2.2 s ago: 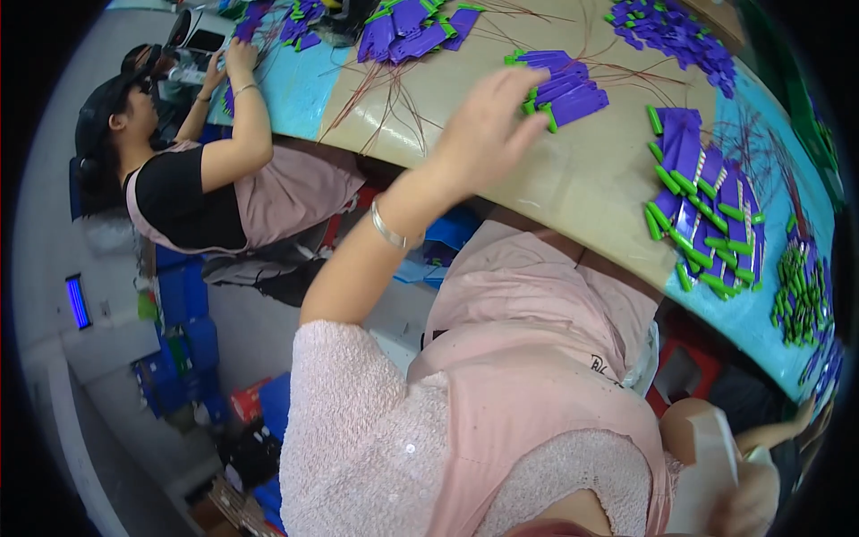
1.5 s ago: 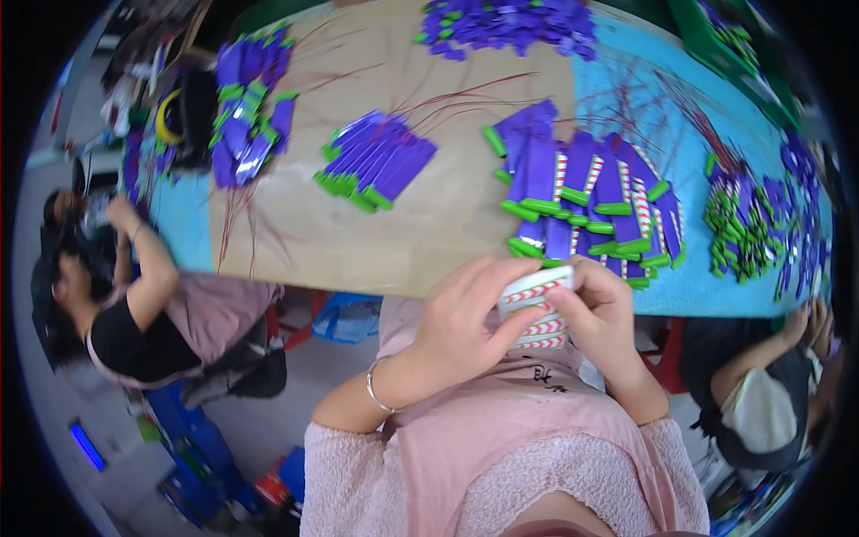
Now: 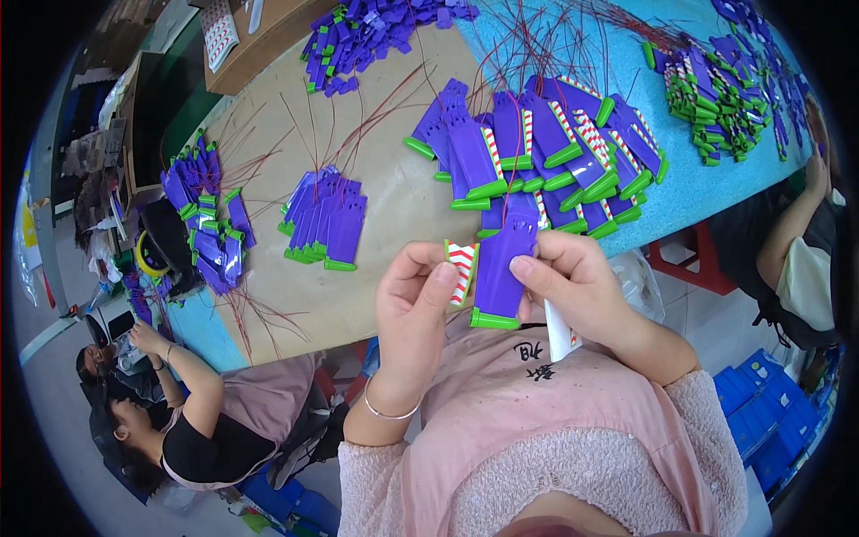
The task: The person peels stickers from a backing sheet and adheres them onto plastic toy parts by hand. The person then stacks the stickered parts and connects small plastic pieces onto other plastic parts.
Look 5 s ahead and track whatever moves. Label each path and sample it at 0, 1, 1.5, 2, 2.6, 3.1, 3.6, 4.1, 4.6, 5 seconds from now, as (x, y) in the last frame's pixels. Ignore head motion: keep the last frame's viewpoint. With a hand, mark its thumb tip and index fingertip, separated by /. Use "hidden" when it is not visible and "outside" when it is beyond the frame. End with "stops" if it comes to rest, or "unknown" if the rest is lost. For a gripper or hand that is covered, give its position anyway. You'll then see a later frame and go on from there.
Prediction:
white sticker backing sheet: (561, 332) (538, 345) (562, 333) (591, 310) (509, 288) (494, 288) (542, 334) (552, 330) (554, 328) (533, 343)
red-and-white striped sticker: (460, 273) (460, 290) (481, 257) (500, 225) (491, 149) stops
red-and-white striped sticker: hidden hidden hidden hidden (484, 266) (405, 240) (348, 223) (451, 265) (470, 276) (451, 294)
purple toy wing with green tip: (505, 268) (500, 277) (486, 286) (479, 205) (470, 153) stops
purple toy wing with green tip: (345, 231) (345, 231) (345, 231) (345, 231) (345, 231) (345, 231) (377, 239) (497, 271) (500, 269) (491, 275)
left hand: (447, 267)/(447, 256) (472, 278)/(456, 251) (478, 296)/(455, 284) (503, 262)/(477, 211) (483, 268)/(474, 256) (468, 325)/(477, 310) (390, 269)/(340, 239) (441, 264)/(441, 254) (460, 276)/(454, 264) (473, 273)/(455, 242)
right hand: (513, 263)/(509, 280) (502, 293)/(498, 303) (519, 292)/(514, 264) (564, 238)/(543, 203) (508, 262)/(510, 266) (505, 250)/(500, 260) (492, 268)/(474, 263) (502, 255)/(504, 275) (500, 253)/(514, 278) (496, 292)/(483, 285)

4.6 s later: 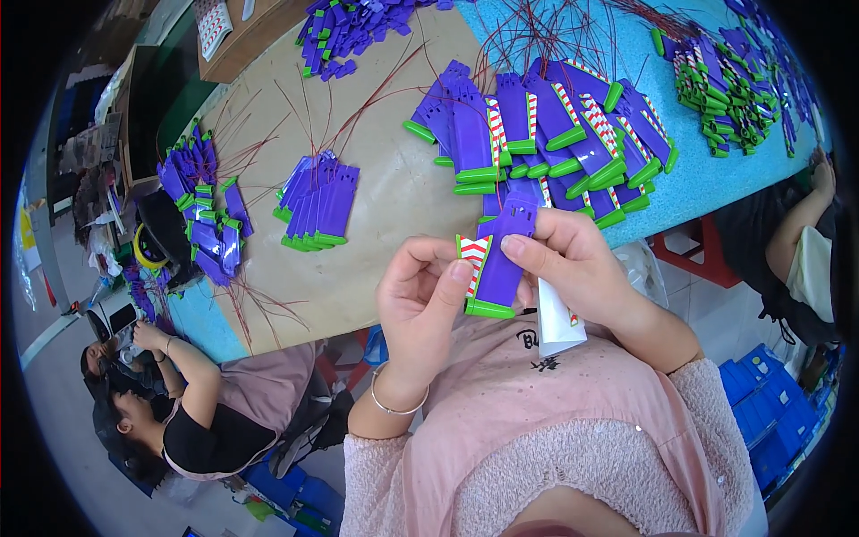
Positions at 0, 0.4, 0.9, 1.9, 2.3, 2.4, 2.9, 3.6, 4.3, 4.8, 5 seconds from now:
white sticker backing sheet: (558, 320) (537, 336) (559, 318) (493, 272) (508, 318) (505, 315) (545, 316) (553, 317) (547, 325) (561, 322) (573, 297)
red-and-white striped sticker: (472, 264) (452, 283) (471, 235) (506, 142) stops
red-and-white striped sticker: hidden hidden hidden (483, 247) (464, 262) (471, 256) (471, 257) (471, 259) (464, 263) (520, 265) (523, 261)
purple toy wing with green tip: (503, 258) (494, 264) (495, 265) (485, 146) stops
purple toy wing with green tip: (337, 205) (337, 205) (337, 205) (337, 205) (337, 205) (337, 205) (331, 201) (502, 259) (504, 256) (488, 255) (508, 244)
left hand: (462, 264)/(455, 252) (475, 262)/(457, 229) (487, 286)/(462, 264) (464, 259)/(447, 235) (467, 264)/(455, 254) (463, 269)/(457, 260) (352, 230)/(312, 203) (457, 259)/(452, 248) (469, 270)/(453, 241) (492, 282)/(468, 258) (500, 283)/(480, 241)
right hand: (503, 241)/(518, 267) (499, 282)/(485, 274) (512, 281)/(513, 239) (503, 252)/(509, 247) (488, 257)/(489, 256) (495, 255)/(492, 252) (514, 244)/(493, 250) (507, 237)/(501, 254) (508, 276)/(489, 268) (514, 269)/(515, 243) (545, 229)/(533, 187)

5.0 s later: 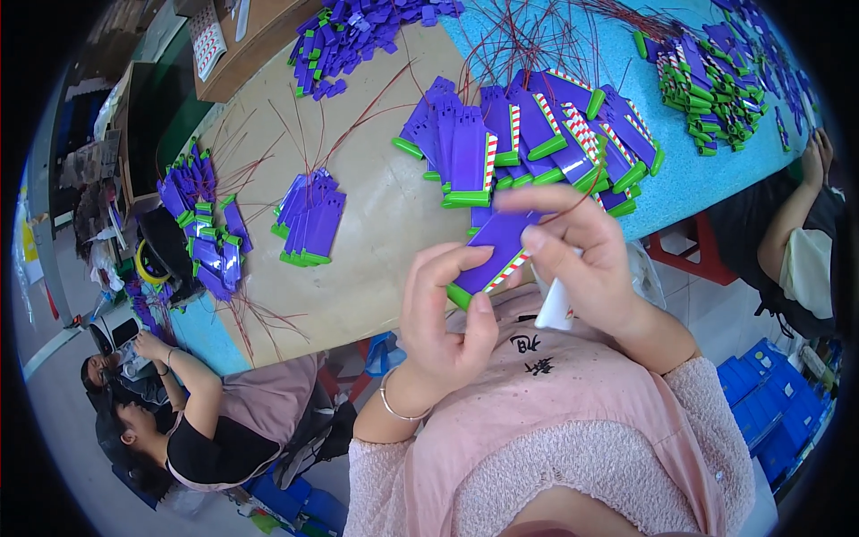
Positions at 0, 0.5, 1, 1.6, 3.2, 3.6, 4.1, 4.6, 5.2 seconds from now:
white sticker backing sheet: (556, 303) (553, 295) (516, 308) (560, 315) (562, 327) (555, 338) hidden hidden hidden
red-and-white striped sticker: hidden (559, 300) (486, 263) hidden (459, 258) (501, 279) (506, 143) hidden hidden
purple toy wing with green tip: (493, 255) (468, 140) (468, 140) (468, 140) (468, 140) (468, 140) hidden hidden hidden
purple toy wing with green tip: (322, 227) (322, 227) (322, 227) (324, 231) (495, 252) (477, 266) (484, 141) hidden hidden
small bunch of purple toy wings: (299, 215) (299, 215) (299, 215) (299, 215) (299, 215) (299, 215) (299, 215) (298, 220) (321, 201)
left hand: (487, 293)/(465, 253) (526, 291)/(518, 260) (485, 271)/(472, 258) (328, 249)/(284, 224) (456, 287)/(440, 263) (477, 287)/(460, 260) (512, 215)/(491, 163) (318, 257)/(297, 234) (329, 223)/(279, 187)
right hand: (526, 239)/(513, 200) (531, 235)/(524, 217) (502, 257)/(502, 261) (502, 249)/(484, 257) (522, 259)/(508, 249) (508, 272)/(507, 237) (596, 285)/(599, 300) (603, 265)/(603, 261) (465, 317)/(464, 314)

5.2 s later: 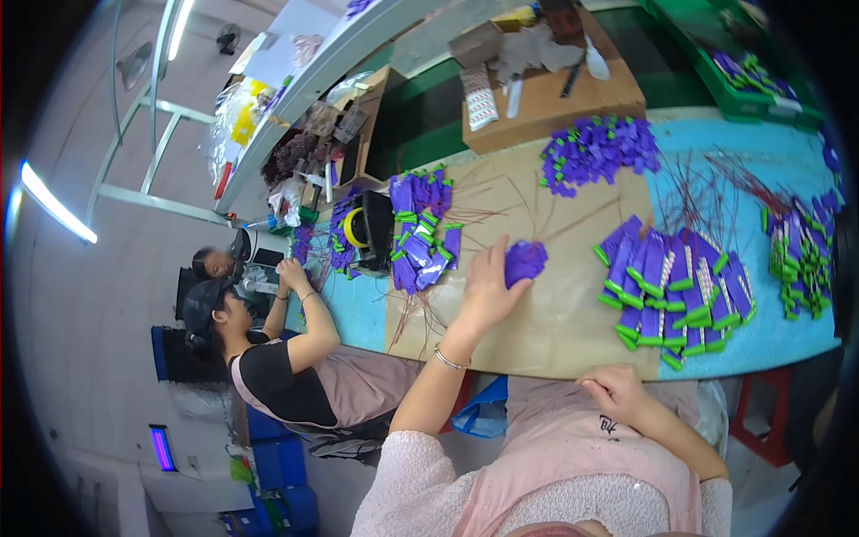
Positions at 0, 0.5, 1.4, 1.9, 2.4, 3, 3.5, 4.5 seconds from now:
small bunch of purple toy wings: (523, 262) (407, 190) hidden hidden hidden hidden hidden hidden
pile of small purple plastic pieces: (599, 152) (599, 152) (607, 150) (591, 172) (579, 189) (587, 220) (582, 231) (587, 238)
left hand: (524, 280)/(504, 236) (417, 198)/(394, 186) (580, 159)/(577, 138) (549, 160)/(544, 141) (584, 150)/(582, 140) (591, 145)/(593, 143) (543, 222)/(531, 199) (579, 310)/(580, 298)
right hand: (584, 388)/(584, 386) (586, 383)/(588, 381) (634, 302)/(622, 271) (635, 129)/(646, 117) (596, 155)/(607, 136) (604, 157)/(605, 146) (583, 200)/(582, 179) (701, 258)/(711, 247)

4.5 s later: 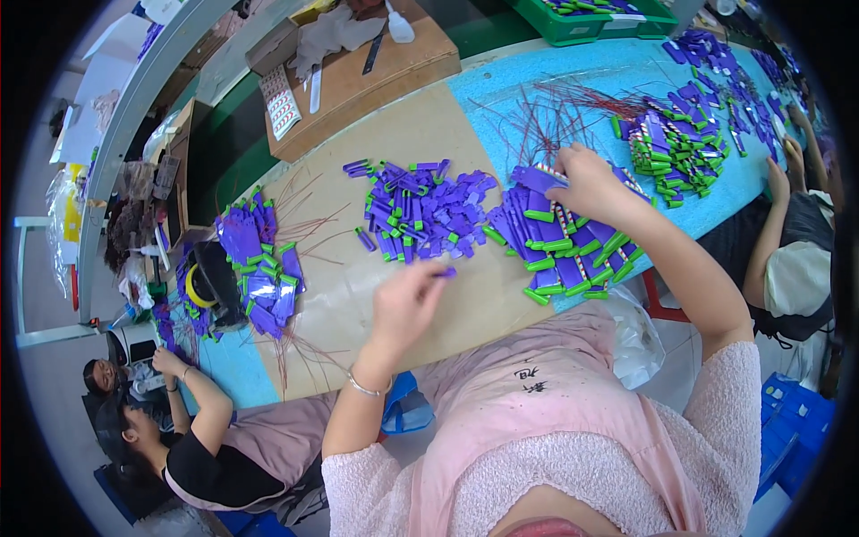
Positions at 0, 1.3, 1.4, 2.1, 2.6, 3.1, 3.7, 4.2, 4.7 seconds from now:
purple toy wing with striped edge: (542, 185) (488, 324) (493, 322) (519, 312) (519, 315) (477, 314) (425, 319) stops
purple toy wing with striped edge: hidden hidden hidden hidden hidden hidden hidden (578, 182) (512, 286)
purple clip with green end: (444, 273) (465, 328) (465, 328) hidden hidden hidden hidden hidden hidden
purple clip with green end: hidden hidden hidden hidden hidden hidden hidden (396, 227) (480, 270)
small flat purple connector: hidden hidden hidden hidden (499, 304) (447, 300) (424, 298) (407, 296) (407, 296)
left hand: (443, 283)/(439, 271) (493, 322)/(485, 321) (482, 319)/(477, 320) (485, 304)/(499, 276) (495, 310)/(490, 289) (453, 306)/(450, 301) (409, 258)/(392, 254) (411, 235)/(395, 237) (479, 283)/(468, 251)
right hand: (555, 184)/(562, 171) (495, 336)/(471, 281) (499, 334)/(475, 285) (510, 322)/(508, 319) (508, 322)/(520, 322) (518, 304)/(521, 296) (570, 198)/(577, 161) (581, 187)/(585, 156) (512, 285)/(505, 298)

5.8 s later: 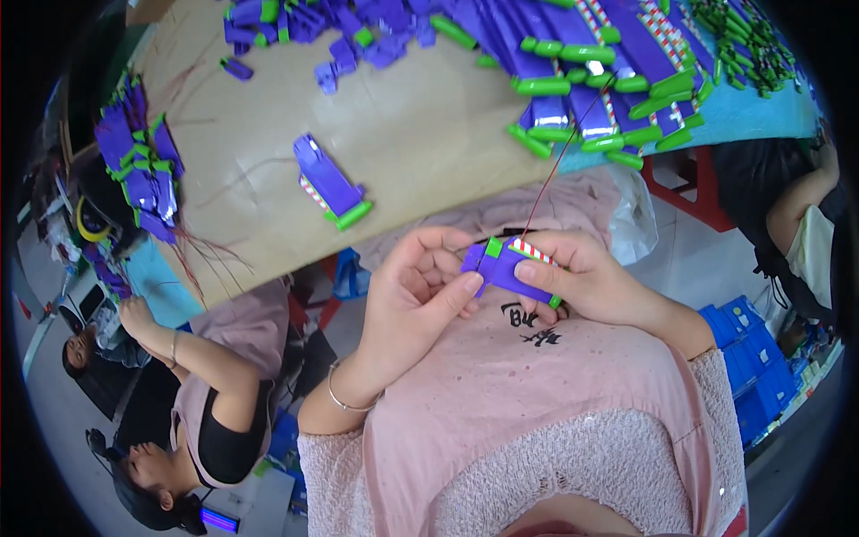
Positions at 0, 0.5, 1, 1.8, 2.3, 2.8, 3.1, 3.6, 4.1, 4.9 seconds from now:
purple toy wing with striped edge: (517, 271) (512, 280) (510, 277) (500, 288) (475, 222) (482, 205) (480, 197) (476, 185) (481, 194) (345, 188)
purple clip with green end: (487, 263) (482, 271) (482, 267) (502, 284) hidden hidden hidden hidden hidden hidden
small flat purple connector: hidden hidden hidden hidden hidden (328, 97) (349, 81) (438, 184) (445, 180) (324, 156)
left hand: (475, 276)/(466, 239) (472, 289)/(465, 243) (473, 285)/(465, 241) (486, 292)/(477, 285) (303, 154)/(318, 162) (322, 111)/(309, 90) (341, 91)/(333, 74) (426, 178)/(418, 162) (449, 180)/(433, 166) (245, 90)/(247, 75)
right hand: (517, 267)/(501, 275) (511, 277)/(493, 280) (511, 276)/(499, 281) (503, 307)/(468, 228) (492, 245)/(463, 192) (467, 221)/(460, 215) (462, 209)/(453, 208) (461, 199)/(454, 200) (469, 206)/(487, 200) outside

